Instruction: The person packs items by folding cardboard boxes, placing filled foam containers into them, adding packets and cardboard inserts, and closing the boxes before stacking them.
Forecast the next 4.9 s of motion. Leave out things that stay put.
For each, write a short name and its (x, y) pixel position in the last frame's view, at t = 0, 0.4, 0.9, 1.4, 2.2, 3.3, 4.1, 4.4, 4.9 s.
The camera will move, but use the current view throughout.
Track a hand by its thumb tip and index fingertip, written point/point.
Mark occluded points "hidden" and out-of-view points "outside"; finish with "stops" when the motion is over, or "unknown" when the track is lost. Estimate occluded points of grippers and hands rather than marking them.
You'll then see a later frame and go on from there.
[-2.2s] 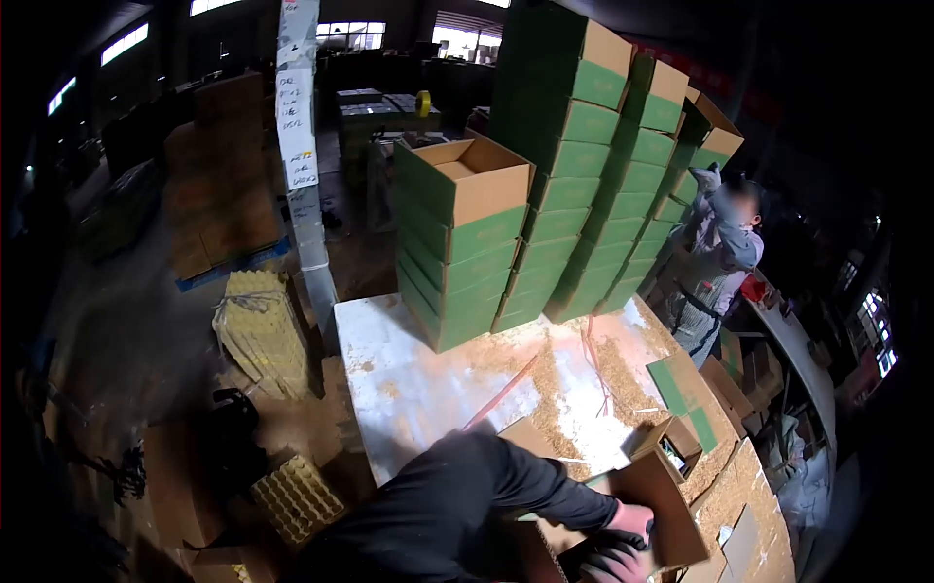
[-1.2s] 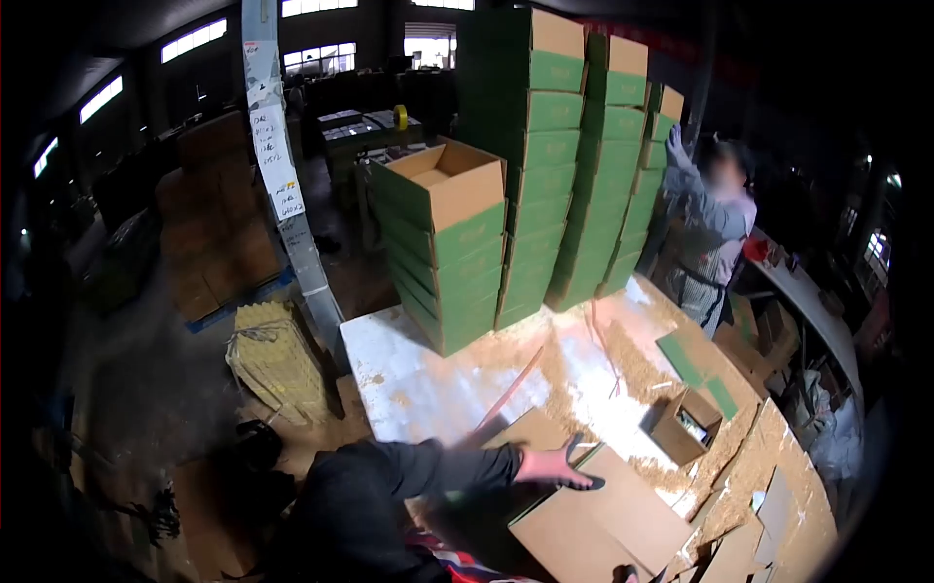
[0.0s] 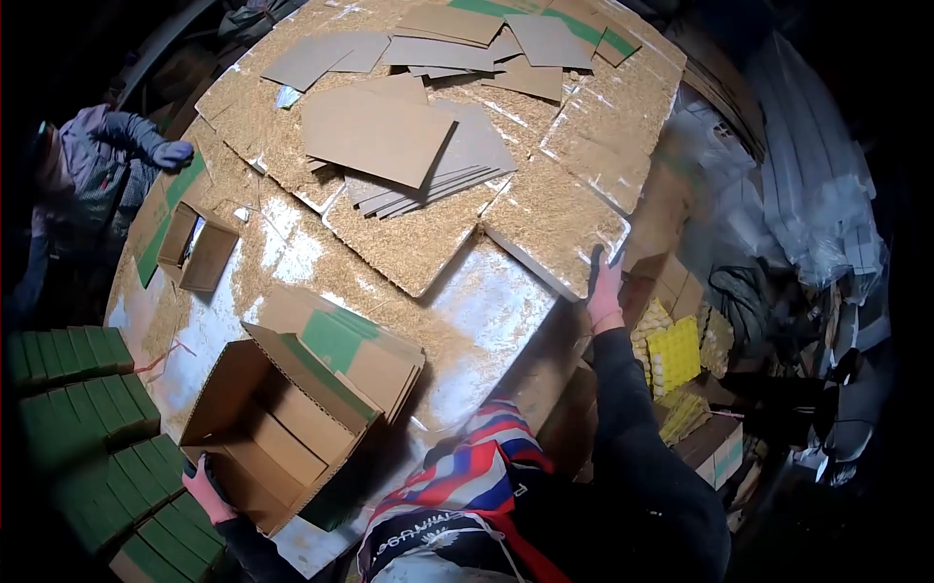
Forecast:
green and brown cardboard box: (277, 430) (278, 438) (298, 451) (281, 402) (280, 397) (284, 388) stops
white foam tray filled with husks: (555, 226) (379, 275) (230, 413) (295, 381) (289, 390) stops
cardboard insert sheet: hidden hidden hidden hidden (265, 212) (326, 117) (301, 122) (227, 155) (264, 384)
small printed packet: hidden hidden hidden hidden hidden hidden (98, 264) (229, 405) (264, 464)
left hand: (203, 455)/(198, 451) (195, 447)/(197, 442) (186, 412)/(188, 404) (201, 417)/(192, 403) (201, 417)/(191, 405) (170, 409)/(165, 391) (99, 282)/(99, 271) (238, 407)/(218, 395) (142, 458)/(144, 470)
right hand: (603, 246)/(608, 239) (496, 319)/(480, 278) (229, 410)/(226, 369) (322, 367)/(328, 330) (316, 361)/(287, 354) (370, 163)/(369, 134) (343, 120)/(352, 113) (270, 175)/(269, 116) (312, 419)/(273, 422)

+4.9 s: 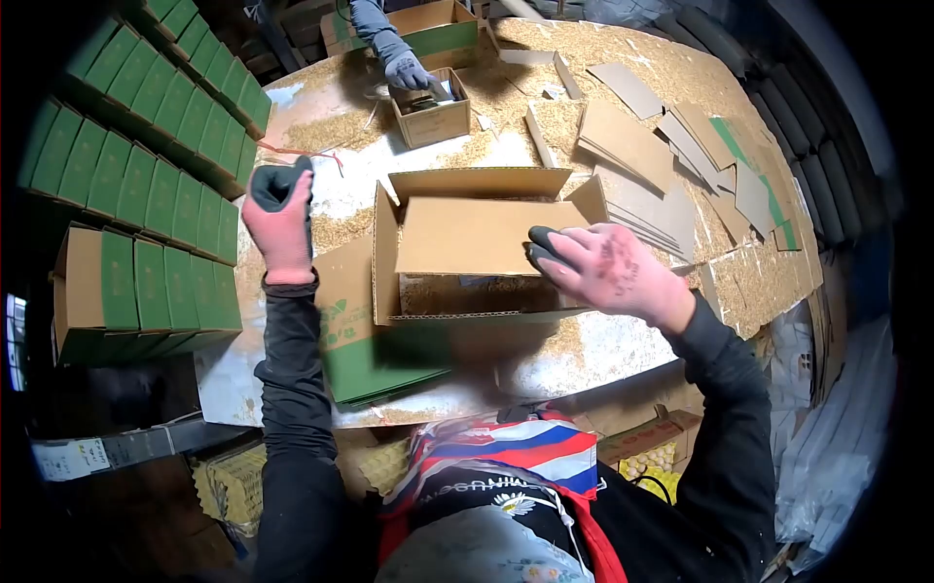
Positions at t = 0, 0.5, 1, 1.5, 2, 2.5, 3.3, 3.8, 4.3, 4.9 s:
green and brown cardboard box: (482, 251) (482, 251) (482, 251) (473, 255) (97, 226) (67, 279) stops
green and brown cardboard box: (362, 335) (362, 335) (362, 335) (362, 335) (362, 335) (362, 335) (407, 322) (406, 248) (438, 259) (412, 284)
cardboard insert sheet: (482, 236) (570, 134) (470, 262) (470, 262) hidden hidden hidden hidden hidden hidden
small printed packet: (470, 281) (488, 247) hidden hidden hidden hidden hidden hidden hidden hidden
left hand: (308, 171)/(294, 181) (461, 245)/(449, 240) (318, 188)/(316, 176) (435, 272)/(402, 245) (64, 383)/(65, 382) (68, 364)/(61, 377) (177, 290)/(198, 247) (315, 200)/(327, 141) (435, 149)/(459, 102) (308, 330)/(301, 305)
right hand: (569, 280)/(546, 256) (651, 227)/(656, 186) (558, 281)/(550, 263) (532, 260)/(556, 226) (139, 218)/(144, 199) (91, 292)/(89, 262) (467, 269)/(444, 243) (496, 288)/(484, 279) (487, 258)/(528, 192) (496, 274)/(514, 254)

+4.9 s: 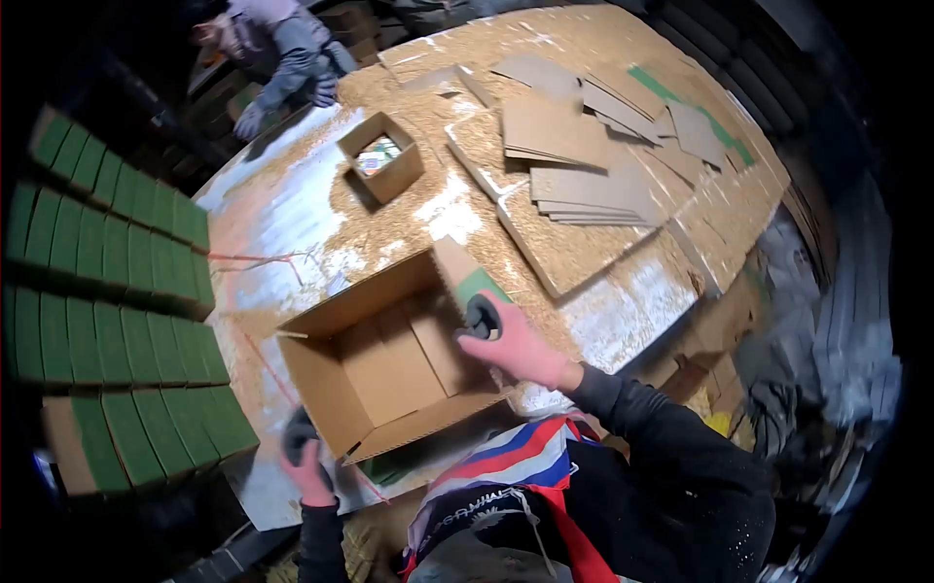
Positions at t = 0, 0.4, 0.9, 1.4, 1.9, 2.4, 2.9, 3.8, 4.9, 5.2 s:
green and brown cardboard box: (394, 357) (399, 355) (402, 351) (437, 380) (455, 304) (455, 304) (455, 304) (278, 304) (57, 446) (57, 446)
green and brown cardboard box: (474, 284) (474, 284) (474, 284) (474, 284) (474, 284) (474, 284) (474, 284) (474, 284) (387, 387) (336, 389)
white foam tray filled with husks: (572, 240) (570, 234) (499, 203) (457, 290) (462, 335) (462, 335) (462, 335) hidden hidden hidden
cardboard insert sheet: (555, 128) (555, 128) (555, 128) (555, 128) (537, 123) (531, 164) (439, 280) hidden hidden hidden
small printed packet: hidden hidden hidden hidden (363, 137) (372, 136) (435, 359) hidden hidden hidden
left hand: (316, 439)/(301, 417) (320, 364)/(296, 364) (326, 358)/(304, 343) (339, 308)/(326, 291) (350, 160)/(339, 154) (362, 136)/(358, 133) (307, 298)/(291, 273) (179, 444)/(165, 425) (306, 404)/(295, 405) (263, 449)/(241, 425)
right hand: (463, 339)/(475, 308) (584, 247)/(611, 264) (603, 218)/(585, 200) (513, 257)/(507, 235) (536, 150)/(542, 111) (542, 111)/(538, 93) (484, 332)/(440, 317) (379, 259)/(349, 269) (383, 328)/(380, 283) (384, 288)/(366, 222)

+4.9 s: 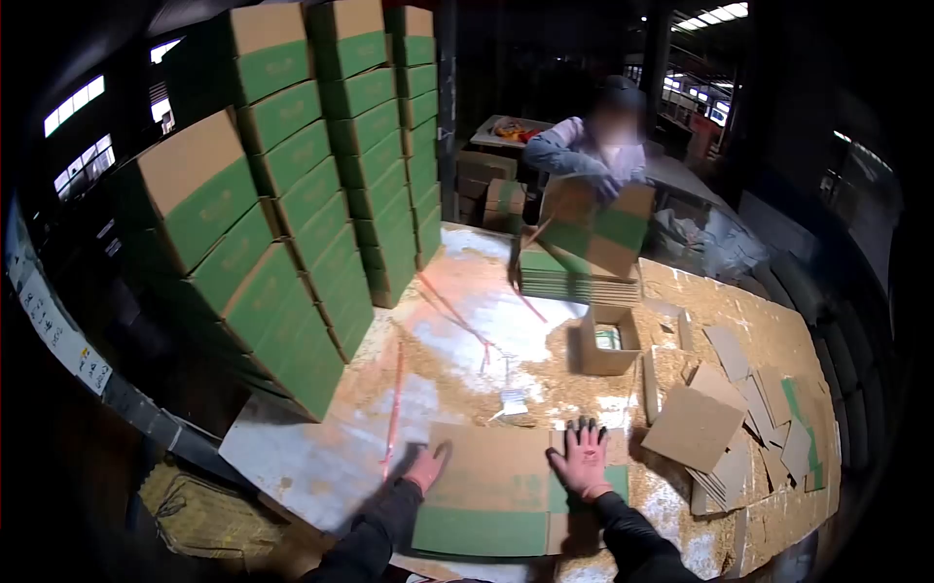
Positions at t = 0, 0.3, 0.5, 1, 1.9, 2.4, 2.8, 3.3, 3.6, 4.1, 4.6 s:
green and brown cardboard box: (504, 493) (588, 466) (610, 505) (626, 461) (597, 467) (567, 477) (561, 487) (556, 483) (545, 480) (571, 477) (511, 446)
white foam tray filled with husks: hidden hidden hidden hidden hidden hidden hidden (711, 505) (718, 487) (680, 462) (631, 454)
cardboard insert sheet: hidden hidden hidden hidden hidden hidden hidden (691, 481) (706, 461) (699, 415) (591, 471)
bunch of cardboard sheets: hidden hidden hidden (696, 454) (696, 454) (696, 454) (687, 436) (712, 391) stops
left hand: (429, 449)/(415, 440) (449, 457)/(439, 425) (516, 473)/(519, 454) (616, 431)/(659, 405) (457, 532)/(468, 497) (530, 432)/(515, 414) (529, 437)/(506, 416) (521, 434)/(505, 414) (504, 430)/(487, 411) (541, 423)/(520, 417) (538, 403)/(533, 404)
right hand: (552, 454)/(575, 424) (648, 430)/(670, 389) (655, 485)/(650, 466) (631, 491)/(619, 492) (716, 437)/(693, 448) (692, 519)/(693, 529) (721, 453)/(715, 461) (724, 518)/(725, 527) (745, 490)/(744, 502) (718, 486)/(732, 461) (673, 471)/(674, 448)

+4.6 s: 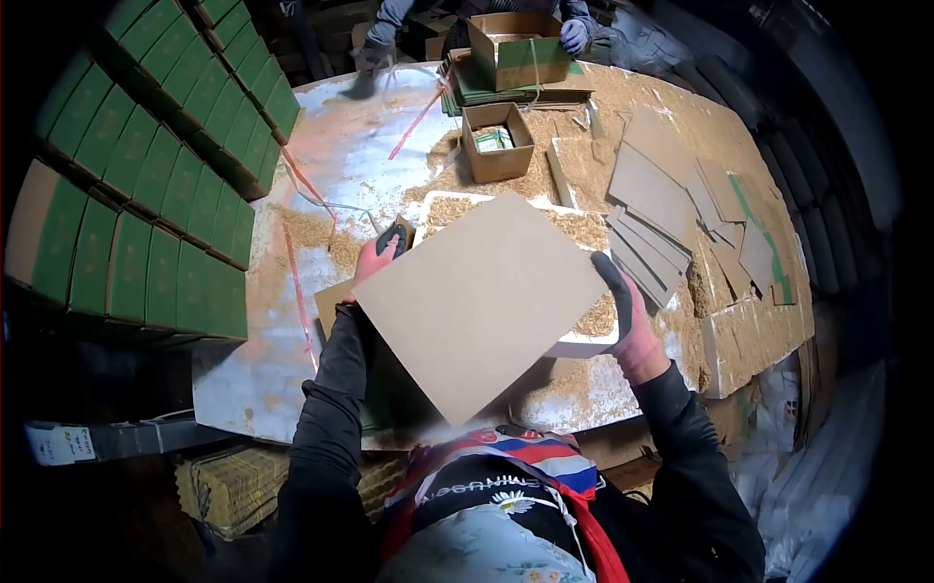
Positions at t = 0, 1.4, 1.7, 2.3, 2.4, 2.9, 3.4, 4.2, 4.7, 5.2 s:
green and brown cardboard box: (394, 291) (507, 295) (507, 295) (507, 295) (507, 295) (506, 293) (199, 134) hidden hidden hidden
green and brown cardboard box: (376, 386) (376, 386) (376, 386) (376, 386) (376, 386) (376, 386) (376, 386) (376, 386) (470, 345) (547, 369)
white foam tray filled with husks: (518, 274) (502, 300) (502, 300) (502, 300) (502, 300) hidden hidden hidden hidden hidden
cardboard insert sheet: (479, 303) (238, 159) (299, 192) (290, 167) (515, 233) (510, 298) hidden hidden hidden hidden
small printed packet: hidden hidden (490, 129) (507, 222) (536, 226) hidden hidden hidden hidden hidden
left hand: (400, 236)/(400, 238) (254, 214)/(245, 207) (302, 232)/(289, 230) (261, 233)/(233, 220) (451, 285)/(440, 242) (434, 289)/(420, 261) (61, 362)/(61, 332) (66, 325)/(55, 326) (410, 326)/(401, 318) (481, 358)/(495, 319)
right hand: (576, 294)/(572, 262) (535, 130)/(536, 126) (497, 133)/(499, 130) (548, 260)/(535, 250) (619, 224)/(617, 201) (605, 305)/(595, 286) (336, 185)/(318, 173) (90, 231)/(106, 201) (498, 286)/(515, 258) (600, 339)/(607, 300)

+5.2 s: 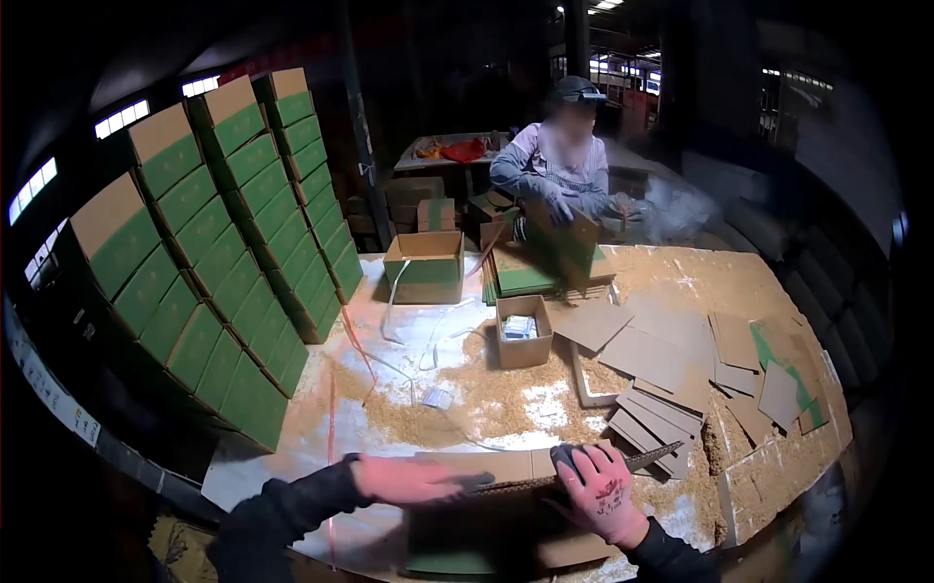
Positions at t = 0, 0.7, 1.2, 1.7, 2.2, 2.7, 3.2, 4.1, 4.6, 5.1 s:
green and brown cardboard box: (504, 510) (558, 457) (545, 479) (497, 495) (499, 494) (502, 533) (506, 540) (569, 492) (564, 506) (564, 506)
white foam tray filled with husks: (771, 478) (771, 478) (771, 478) (771, 478) (745, 497) (620, 428) (570, 476) (562, 496) stops
small printed packet: (436, 398) (436, 398) (436, 398) (436, 398) (436, 398) (436, 398) (436, 398) (436, 398) (437, 397) (549, 441)
narrow cardboard strip: hidden hidden hidden hidden hidden (656, 396) (574, 461) (546, 472) (733, 436) hidden
left hand: (447, 492)/(471, 470) (577, 465)/(607, 446) (509, 438)/(484, 391) (442, 470)/(435, 445) (500, 462)/(481, 440) (487, 441)/(480, 429) (490, 436)/(491, 422) (503, 454)/(497, 430) (442, 402)/(433, 392) (539, 446)/(538, 416)
right hand: (558, 493)/(564, 461) (645, 479)/(619, 458) (615, 461)/(640, 418) (622, 489)/(625, 480) (761, 519)/(767, 517) (697, 459)/(680, 453) (643, 478)/(647, 456) (561, 486)/(558, 476) (709, 482)/(714, 466) (664, 372)/(663, 362)

